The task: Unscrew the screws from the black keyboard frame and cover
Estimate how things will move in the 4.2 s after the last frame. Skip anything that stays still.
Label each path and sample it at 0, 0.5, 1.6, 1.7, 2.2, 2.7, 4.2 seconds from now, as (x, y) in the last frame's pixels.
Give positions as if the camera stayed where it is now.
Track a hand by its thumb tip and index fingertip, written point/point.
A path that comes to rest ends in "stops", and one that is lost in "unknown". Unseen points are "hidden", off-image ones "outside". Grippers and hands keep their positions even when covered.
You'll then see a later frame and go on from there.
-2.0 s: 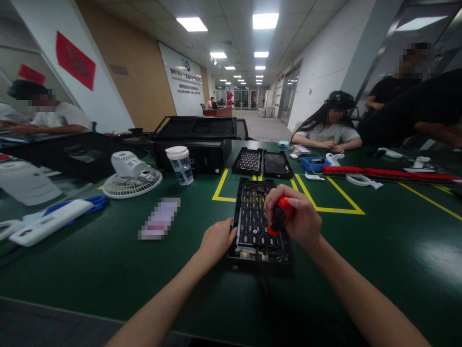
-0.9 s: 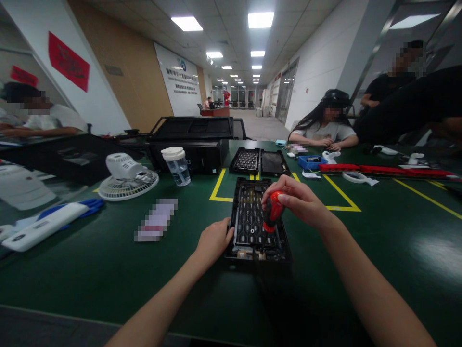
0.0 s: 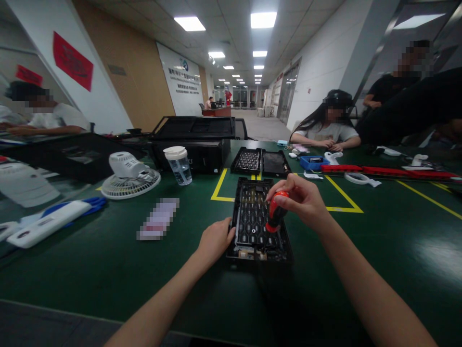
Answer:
right hand: (277, 200)/(290, 198) (273, 202)/(290, 199) (267, 201)/(273, 196) (267, 200)/(273, 199) (266, 198)/(277, 202) (271, 196)/(279, 200) (286, 196)/(272, 198)

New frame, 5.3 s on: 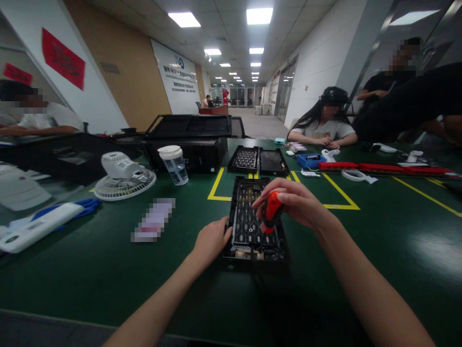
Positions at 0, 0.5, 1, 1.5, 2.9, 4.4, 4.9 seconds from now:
right hand: (278, 196)/(267, 196) (277, 197)/(267, 196) (277, 201)/(271, 200) (276, 202)/(274, 201) (272, 203)/(285, 201) (265, 197)/(280, 198) (266, 198)/(280, 199)

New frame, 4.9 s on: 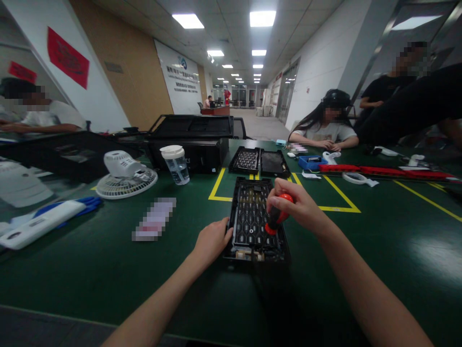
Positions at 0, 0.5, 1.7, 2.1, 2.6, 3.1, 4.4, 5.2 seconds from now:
right hand: (268, 200)/(282, 201) (274, 197)/(260, 195) (286, 194)/(276, 202) (286, 197)/(275, 203) (286, 195)/(276, 198) (285, 198)/(280, 197) (280, 205)/(289, 204) (274, 204)/(289, 205)

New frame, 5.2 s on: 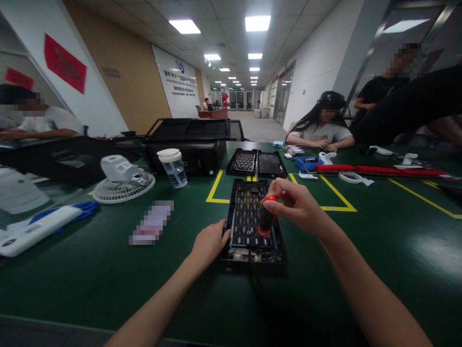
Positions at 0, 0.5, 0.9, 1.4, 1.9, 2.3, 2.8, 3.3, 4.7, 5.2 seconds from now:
right hand: (265, 204)/(280, 205) (262, 203)/(278, 204) (262, 200)/(277, 204) (260, 199)/(277, 204) (260, 198)/(275, 206) (261, 198)/(277, 206) (260, 199)/(276, 207) (261, 199)/(278, 208) (271, 196)/(264, 212) (271, 196)/(258, 209)

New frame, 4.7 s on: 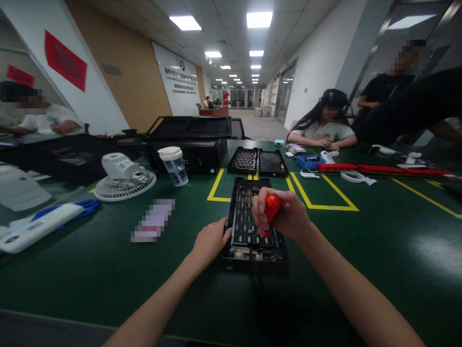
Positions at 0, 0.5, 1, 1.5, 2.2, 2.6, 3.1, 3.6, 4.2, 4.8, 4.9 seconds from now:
right hand: (274, 194)/(267, 210) (274, 194)/(261, 208) (278, 196)/(265, 206) (273, 198)/(263, 203) (272, 200)/(265, 201) (273, 198)/(271, 198) (273, 203)/(273, 203) (273, 204)/(279, 204) (272, 203)/(282, 204) (268, 203)/(283, 203) (268, 202)/(283, 202)

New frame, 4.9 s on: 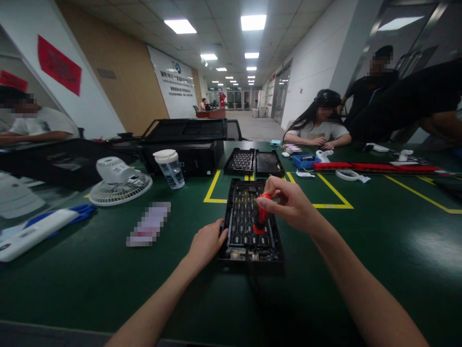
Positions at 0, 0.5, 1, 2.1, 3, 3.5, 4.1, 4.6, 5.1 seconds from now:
right hand: (258, 202)/(273, 202) (257, 198)/(273, 201) (255, 197)/(273, 201) (256, 195)/(272, 201) (261, 199)/(260, 208) (269, 193)/(260, 201) (264, 194)/(256, 197) (261, 195)/(256, 196) (261, 198)/(260, 196)

